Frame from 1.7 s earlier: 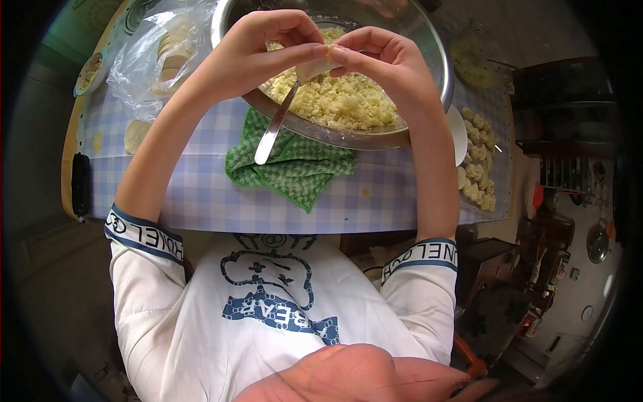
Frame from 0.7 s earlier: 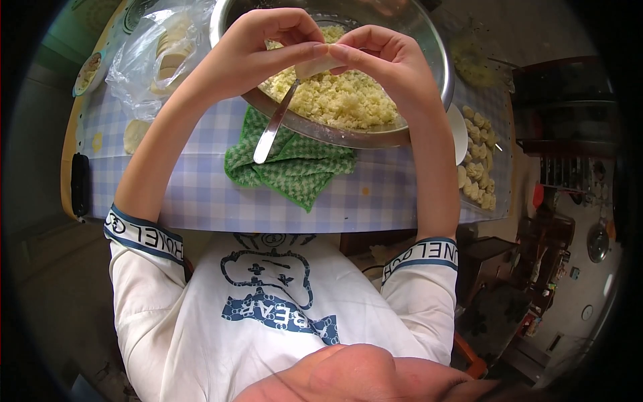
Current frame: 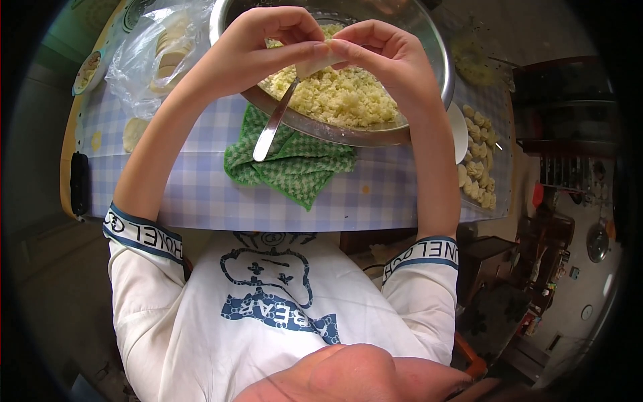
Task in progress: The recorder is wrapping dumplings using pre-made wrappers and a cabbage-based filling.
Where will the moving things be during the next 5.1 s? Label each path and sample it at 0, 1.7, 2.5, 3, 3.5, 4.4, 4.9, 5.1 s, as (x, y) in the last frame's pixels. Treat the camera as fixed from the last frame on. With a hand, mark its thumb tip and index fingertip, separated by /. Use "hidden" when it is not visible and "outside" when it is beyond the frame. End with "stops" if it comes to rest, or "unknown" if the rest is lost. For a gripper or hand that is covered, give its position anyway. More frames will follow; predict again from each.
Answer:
right hand: (338, 47)/(335, 42) (339, 50)/(333, 45) (338, 48)/(332, 45) (339, 48)/(331, 44) (336, 49)/(331, 46) (346, 39)/(336, 37) stops

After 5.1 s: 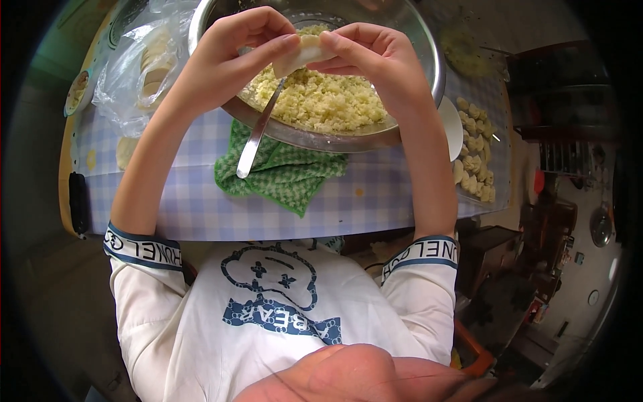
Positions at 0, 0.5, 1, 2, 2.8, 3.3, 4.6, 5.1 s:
pale half-moon dumpling: (301, 53) (300, 51) (303, 53) (301, 48) (300, 44) stops

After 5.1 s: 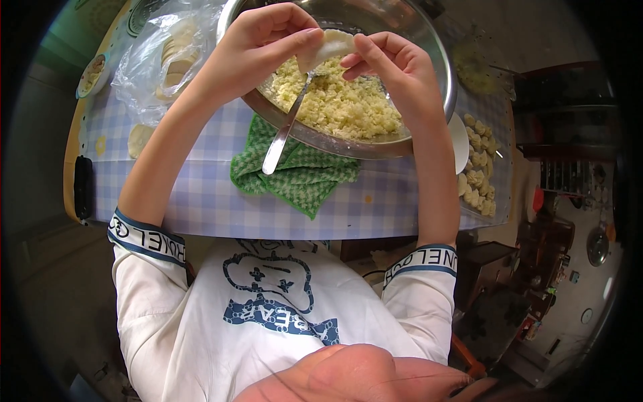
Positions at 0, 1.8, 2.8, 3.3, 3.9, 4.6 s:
right hand: (359, 42)/(350, 47) (351, 50)/(347, 53) stops

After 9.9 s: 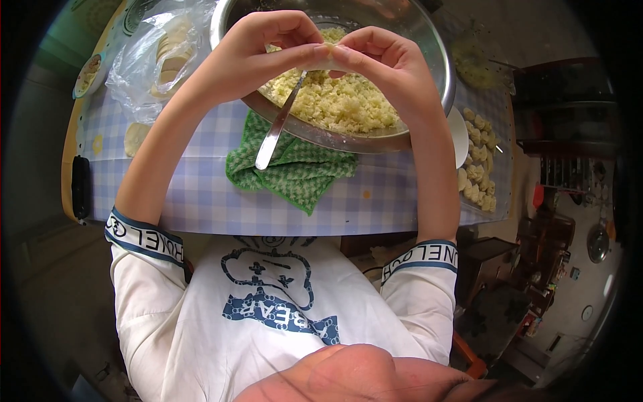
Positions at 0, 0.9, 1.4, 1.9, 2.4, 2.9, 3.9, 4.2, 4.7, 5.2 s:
pale half-moon dumpling: (325, 59) (326, 60) (326, 60) (329, 53) (329, 53) (330, 50) stops
right hand: (340, 54)/(335, 50) (342, 53)/(337, 49) (342, 54)/(337, 49) (346, 45)/(338, 42) (348, 46)/(340, 46) (351, 46)/(342, 43) (351, 47)/(348, 47) (355, 41)/(349, 47) (351, 48)/(347, 48) (350, 47)/(346, 48)

